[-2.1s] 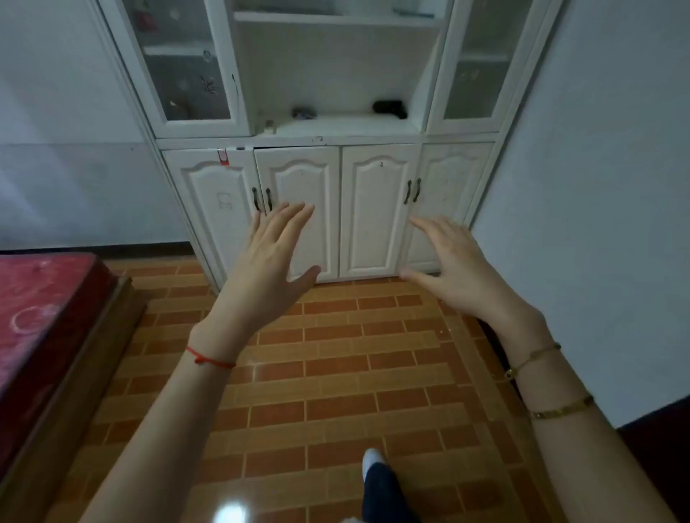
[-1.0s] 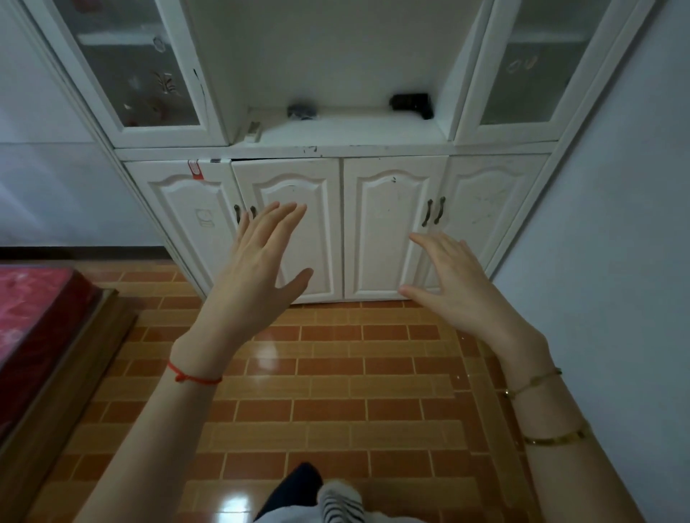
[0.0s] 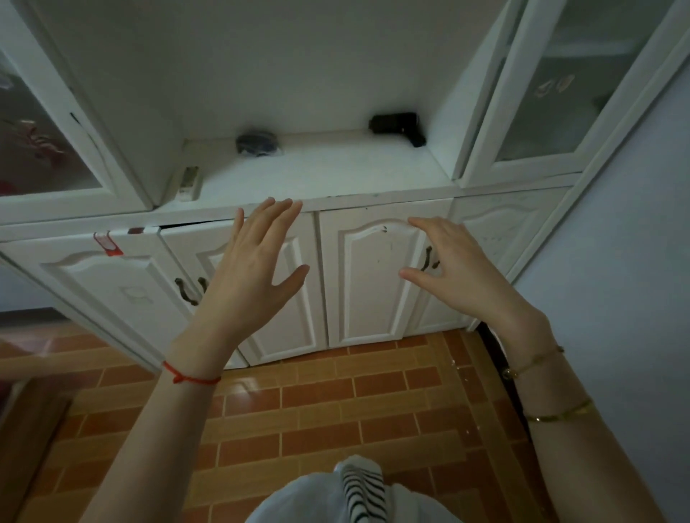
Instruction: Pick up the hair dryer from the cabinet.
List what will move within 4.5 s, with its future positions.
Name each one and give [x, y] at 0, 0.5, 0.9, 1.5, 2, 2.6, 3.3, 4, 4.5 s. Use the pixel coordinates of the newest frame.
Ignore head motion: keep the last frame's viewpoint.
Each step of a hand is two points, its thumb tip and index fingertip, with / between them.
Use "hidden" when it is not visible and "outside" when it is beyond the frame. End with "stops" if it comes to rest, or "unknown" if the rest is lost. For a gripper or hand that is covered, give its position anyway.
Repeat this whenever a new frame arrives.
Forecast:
black handheld hair dryer: [400, 125] [400, 125] [400, 125] [400, 125] [400, 125] [397, 123] [397, 126] [374, 114] [377, 112]
left hand: [306, 266]/[297, 203] [317, 222]/[313, 172] [334, 181]/[331, 138] [366, 142]/[358, 107] [367, 133]/[360, 101] [353, 137]/[343, 106] [354, 133]/[344, 106] [359, 99]/[354, 114] [359, 91]/[358, 103]
right hand: [399, 267]/[410, 216] [393, 226]/[404, 188] [397, 182]/[405, 152] [410, 134]/[414, 116] [407, 127]/[413, 113] [401, 124]/[413, 119] [412, 133]/[422, 113] [389, 123]/[403, 101] [395, 109]/[400, 116]

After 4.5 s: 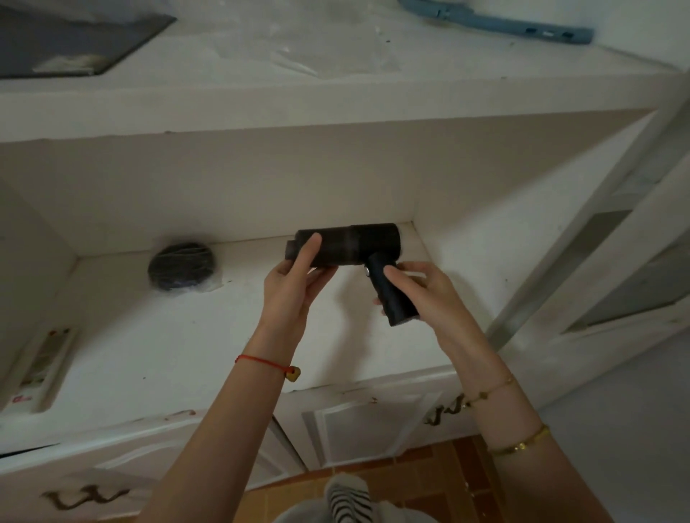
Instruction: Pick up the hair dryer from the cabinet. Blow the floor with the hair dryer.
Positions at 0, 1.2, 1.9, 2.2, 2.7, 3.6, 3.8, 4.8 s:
black handheld hair dryer: [357, 246] [451, 318] outside outside hidden outside outside outside
left hand: [321, 242]/[323, 248] [402, 297]/[410, 300] outside outside outside outside outside outside
right hand: [385, 271]/[395, 267] [454, 341]/[437, 358] outside outside unknown

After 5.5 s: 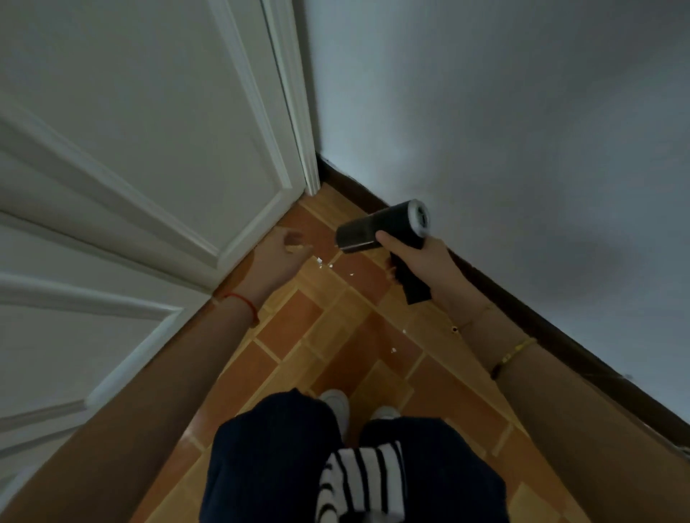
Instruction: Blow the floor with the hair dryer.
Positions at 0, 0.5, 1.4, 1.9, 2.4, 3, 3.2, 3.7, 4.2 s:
black handheld hair dryer: [388, 228] [346, 243] [338, 251] [359, 260] [385, 277] [425, 313] [432, 321] [421, 343] [435, 362]
left hand: [314, 244]/[303, 232] [315, 284]/[302, 260] [323, 301]/[305, 270] [331, 299]/[317, 267] [345, 307]/[336, 275] [378, 329]/[381, 289] [385, 335]/[391, 295] [379, 324]/[403, 301] [400, 323]/[419, 303]
right hand: [378, 240]/[385, 250] [342, 255]/[350, 251] [332, 264]/[341, 253] [352, 273]/[361, 260] [375, 289]/[389, 277] [413, 323]/[428, 308] [420, 331]/[434, 318] [412, 354]/[423, 336] [424, 371]/[436, 354]

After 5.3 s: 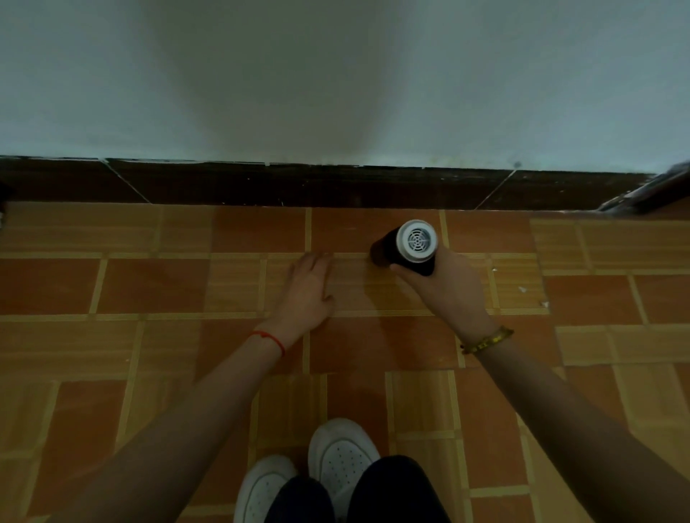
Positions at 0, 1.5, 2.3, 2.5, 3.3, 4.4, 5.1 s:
black handheld hair dryer: [406, 248] [487, 268] [541, 270] [559, 262] [593, 288] [634, 324] outside
left hand: [331, 297]/[329, 249] [408, 304]/[406, 256] [445, 317]/[447, 268] [444, 323]/[446, 275] [461, 328]/[463, 277] [461, 335]/[470, 284] [531, 398]/[554, 343]
right hand: [391, 264]/[415, 242] [468, 284]/[490, 270] [521, 285]/[549, 271] [541, 275]/[567, 262] [571, 300]/[598, 296] [608, 330]/[624, 340] [666, 447]/[679, 468]

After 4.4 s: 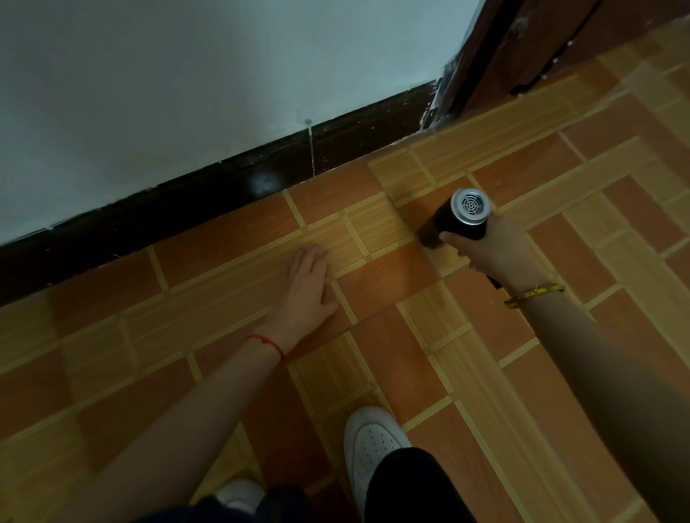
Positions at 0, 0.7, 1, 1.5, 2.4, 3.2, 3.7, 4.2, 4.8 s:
black handheld hair dryer: [459, 218] [535, 291] [516, 272] [390, 295] [375, 220] [201, 240] [94, 347] [21, 379] outside
left hand: [338, 297]/[327, 247] [419, 321]/[418, 264] [391, 314]/[385, 256] [308, 290]/[307, 242] [273, 297]/[265, 256] [140, 365]/[106, 327] [81, 446]/[27, 416] outside outside
right hand: [441, 234]/[462, 234] [519, 308]/[536, 319] [498, 286]/[517, 292] [385, 315]/[402, 321] [361, 234]/[383, 236] [191, 262]/[208, 239] [102, 367]/[107, 347] [13, 412]/[31, 368] outside

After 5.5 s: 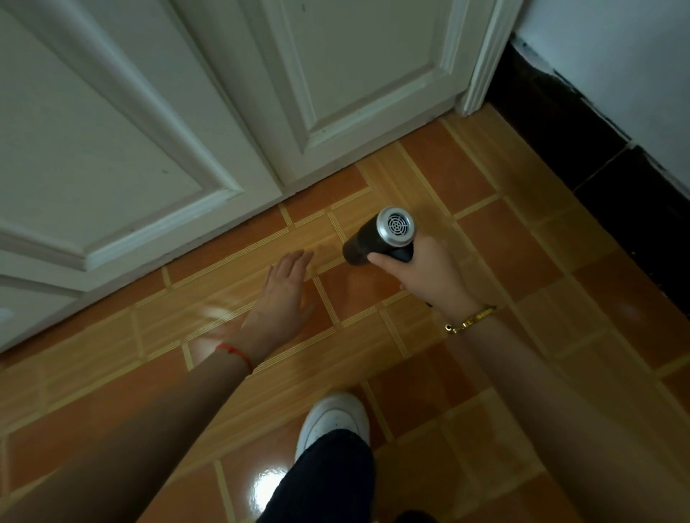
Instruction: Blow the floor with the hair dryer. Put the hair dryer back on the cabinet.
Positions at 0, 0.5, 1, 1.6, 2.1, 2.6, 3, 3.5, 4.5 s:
black handheld hair dryer: [383, 237] [357, 213] [333, 192] [352, 235] [408, 263] [505, 322] [639, 359] outside hidden
left hand: [312, 299]/[310, 247] [295, 300]/[292, 248] [314, 329]/[288, 266] [309, 344]/[286, 269] [341, 330]/[328, 253] [431, 333]/[433, 253] [555, 347]/[530, 273] [667, 331]/[651, 324] unknown
right hand: [369, 257]/[386, 244] [345, 231]/[363, 212] [321, 211]/[344, 187] [339, 258]/[357, 228] [395, 284]/[413, 257] [490, 342]/[508, 295] [611, 367]/[630, 379] outside/[667, 373] unknown

